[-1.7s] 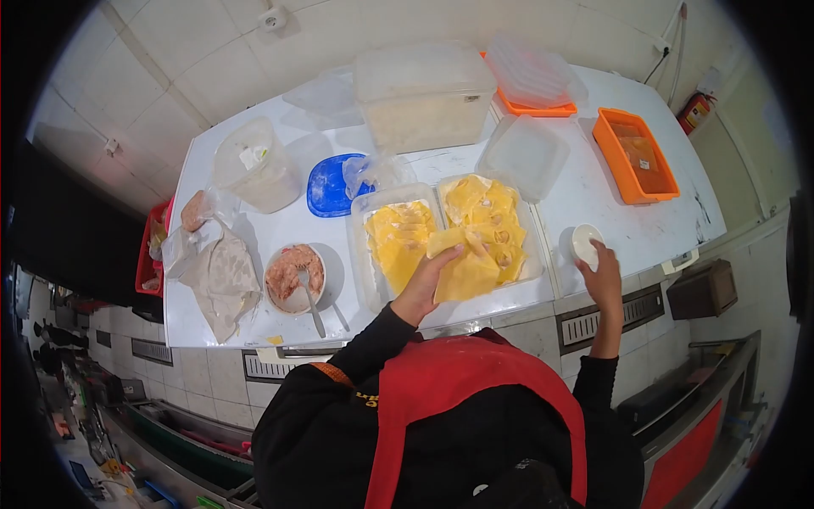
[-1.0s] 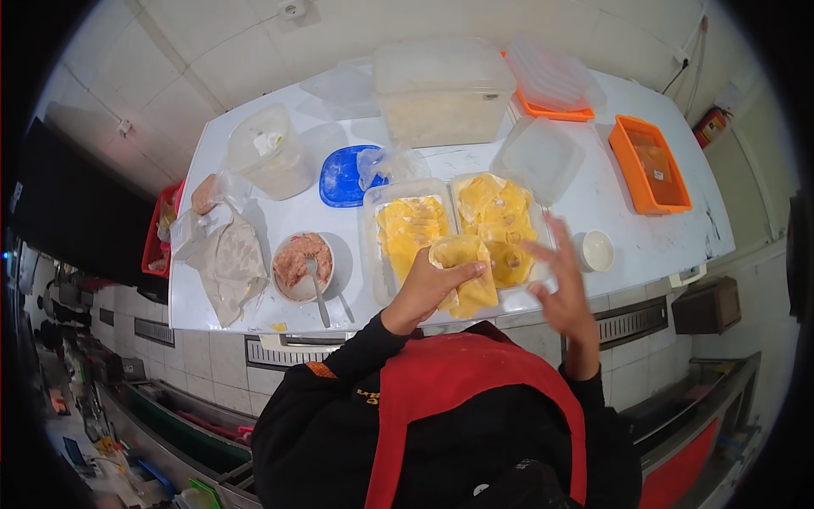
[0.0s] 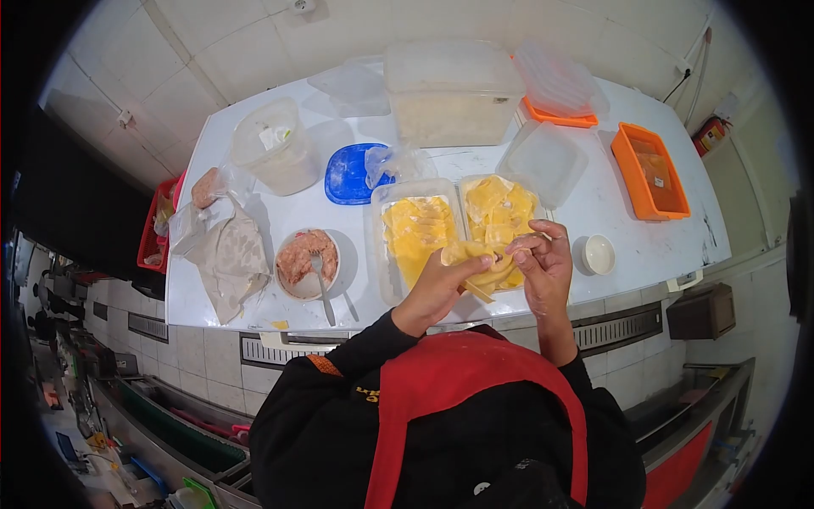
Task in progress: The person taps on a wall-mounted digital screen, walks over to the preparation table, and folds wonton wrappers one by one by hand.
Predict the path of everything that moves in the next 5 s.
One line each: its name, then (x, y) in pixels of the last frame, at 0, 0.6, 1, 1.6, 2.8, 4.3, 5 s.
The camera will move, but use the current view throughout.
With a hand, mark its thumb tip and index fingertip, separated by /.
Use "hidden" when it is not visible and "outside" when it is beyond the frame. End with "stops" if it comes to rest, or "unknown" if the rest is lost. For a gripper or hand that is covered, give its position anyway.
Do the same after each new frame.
left hand: (485, 252)/(491, 243) (487, 274)/(479, 266) (486, 267)/(488, 253) (485, 279)/(486, 256) (481, 279)/(481, 274) (475, 266)/(482, 260) (469, 268)/(480, 259)
right hand: (514, 256)/(527, 222) (492, 267)/(491, 223) (495, 253)/(496, 224) (492, 268)/(489, 236) (493, 276)/(502, 231) (497, 269)/(499, 240) (496, 263)/(496, 236)

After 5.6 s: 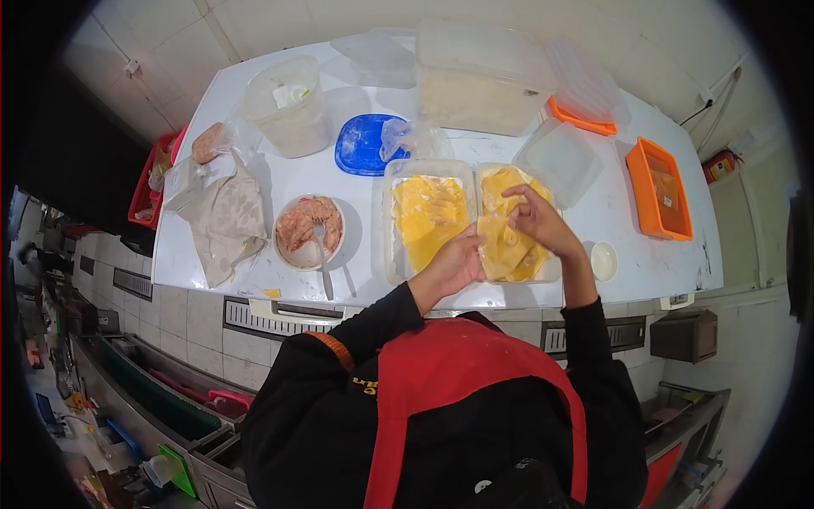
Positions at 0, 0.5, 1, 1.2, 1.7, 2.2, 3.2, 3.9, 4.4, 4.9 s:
yellow wonton wrapper: (501, 246) (503, 196) (505, 191) (506, 191) (497, 188) (509, 192) stops
yellow wonton wrapper: hidden hidden hidden hidden hidden hidden (425, 234) (434, 222) (511, 252) (497, 251)
left hand: (483, 234)/(496, 218) (473, 234)/(476, 213) (499, 251)/(507, 226) (501, 248)/(510, 221) unknown
right hand: (512, 224)/(505, 199) (505, 173)/(496, 158) (523, 176)/(523, 154) (530, 182)/(528, 160) (500, 179)/(496, 157) (542, 189)/(546, 174) (448, 228)/(444, 200) (456, 245)/(445, 206) (598, 252)/(609, 237) (596, 281)/(612, 265)

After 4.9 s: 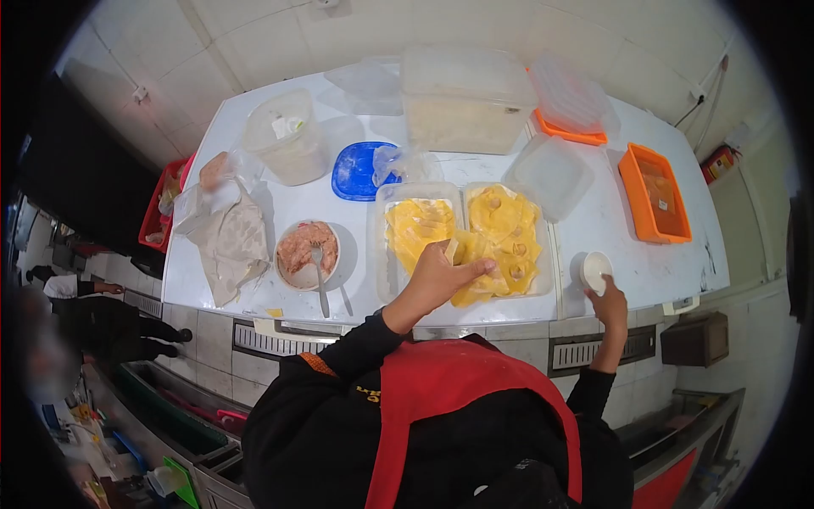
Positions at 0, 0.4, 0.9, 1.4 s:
left hand: (487, 264)/(483, 253) (486, 270)/(483, 258) (462, 249)/(467, 242) (478, 278)/(470, 277)
right hand: (590, 291)/(606, 274) (516, 274)/(488, 253) (490, 269)/(509, 239) (491, 273)/(490, 228)

